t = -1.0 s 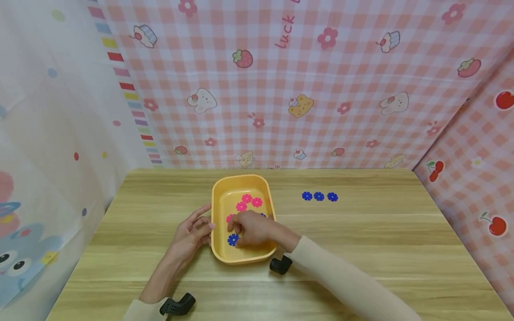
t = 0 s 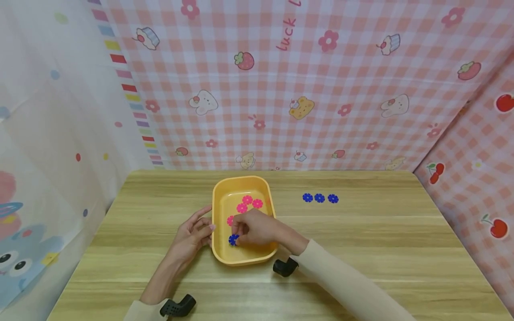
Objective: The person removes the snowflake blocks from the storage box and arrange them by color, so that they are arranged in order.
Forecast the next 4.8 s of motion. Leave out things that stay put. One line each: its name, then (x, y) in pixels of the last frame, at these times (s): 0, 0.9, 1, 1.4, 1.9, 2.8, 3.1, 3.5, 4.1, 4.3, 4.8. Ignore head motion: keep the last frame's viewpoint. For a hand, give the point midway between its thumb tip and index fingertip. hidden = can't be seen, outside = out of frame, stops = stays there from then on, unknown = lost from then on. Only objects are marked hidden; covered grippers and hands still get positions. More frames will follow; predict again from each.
blue snowflake block: (234, 240) (251, 218) (256, 214) (275, 206) (303, 196) (337, 195) (344, 197) (347, 198) (346, 199) (345, 199) hidden
right hand: (236, 235) (254, 215) (259, 213) (276, 204) (302, 194) (335, 193) (341, 195) (344, 196) (345, 195) (343, 194) (334, 192)

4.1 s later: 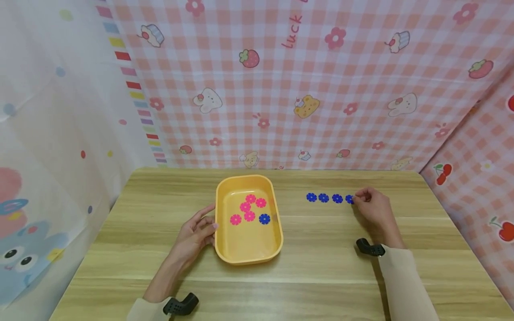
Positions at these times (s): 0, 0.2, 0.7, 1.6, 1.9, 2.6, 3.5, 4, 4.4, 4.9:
blue snowflake block: (264, 218) (264, 218) (264, 218) (264, 218) (264, 218) (264, 218) (264, 218) (252, 224) (247, 233) (248, 235)
right hand: (349, 195) (348, 194) (338, 192) (310, 190) (299, 190) (268, 197) (239, 209) (238, 214) (239, 227) (242, 230)

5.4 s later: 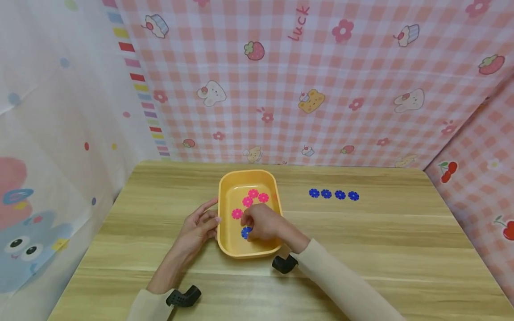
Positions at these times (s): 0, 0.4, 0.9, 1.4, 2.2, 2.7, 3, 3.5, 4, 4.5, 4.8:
blue snowflake block: (247, 233) (242, 233) (240, 229) (251, 219) (283, 208) (309, 198) (324, 191) (342, 188) (360, 189) (366, 194) (367, 196)
right hand: (244, 230) (240, 231) (242, 224) (254, 216) (284, 206) (308, 196) (320, 190) (340, 186) (357, 187) (364, 192) (363, 193)

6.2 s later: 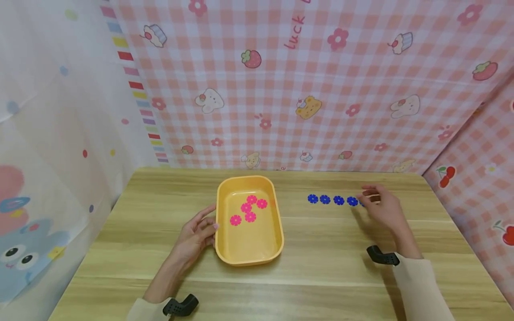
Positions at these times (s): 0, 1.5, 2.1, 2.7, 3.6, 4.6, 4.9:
right hand: (354, 189) (297, 188) (275, 193) (255, 200) (236, 207) (235, 218) (236, 216)

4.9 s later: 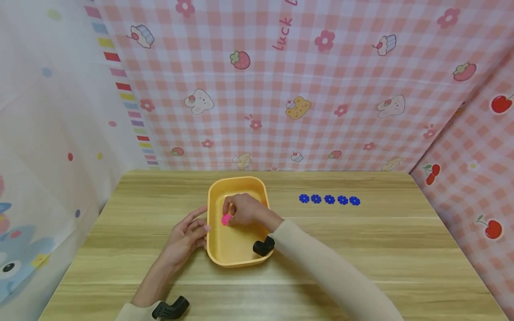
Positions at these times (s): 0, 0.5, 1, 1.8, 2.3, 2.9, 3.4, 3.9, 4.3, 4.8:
pink snowflake block: (226, 219) (225, 218) (230, 218) (244, 212) (258, 211) (282, 205) (300, 207) (305, 210) stops
right hand: (228, 217) (229, 213) (234, 214) (246, 209) (260, 208) (282, 203) (300, 205) (305, 207) (308, 207) (308, 203)

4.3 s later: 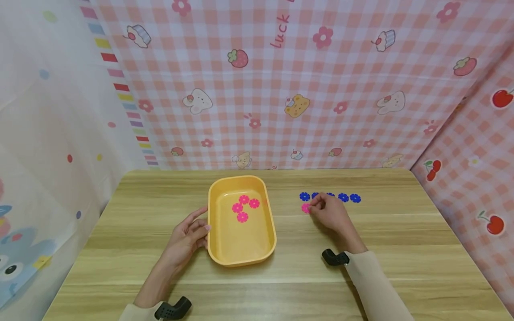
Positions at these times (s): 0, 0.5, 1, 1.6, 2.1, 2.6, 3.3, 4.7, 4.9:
pink snowflake block: (242, 217) (242, 217) (242, 217) (242, 217) (242, 217) (242, 217) (242, 217) (232, 229) (231, 229)
right hand: (308, 205) (308, 201) (298, 198) (282, 197) (265, 194) (245, 197) (230, 205) (231, 225) (233, 226)

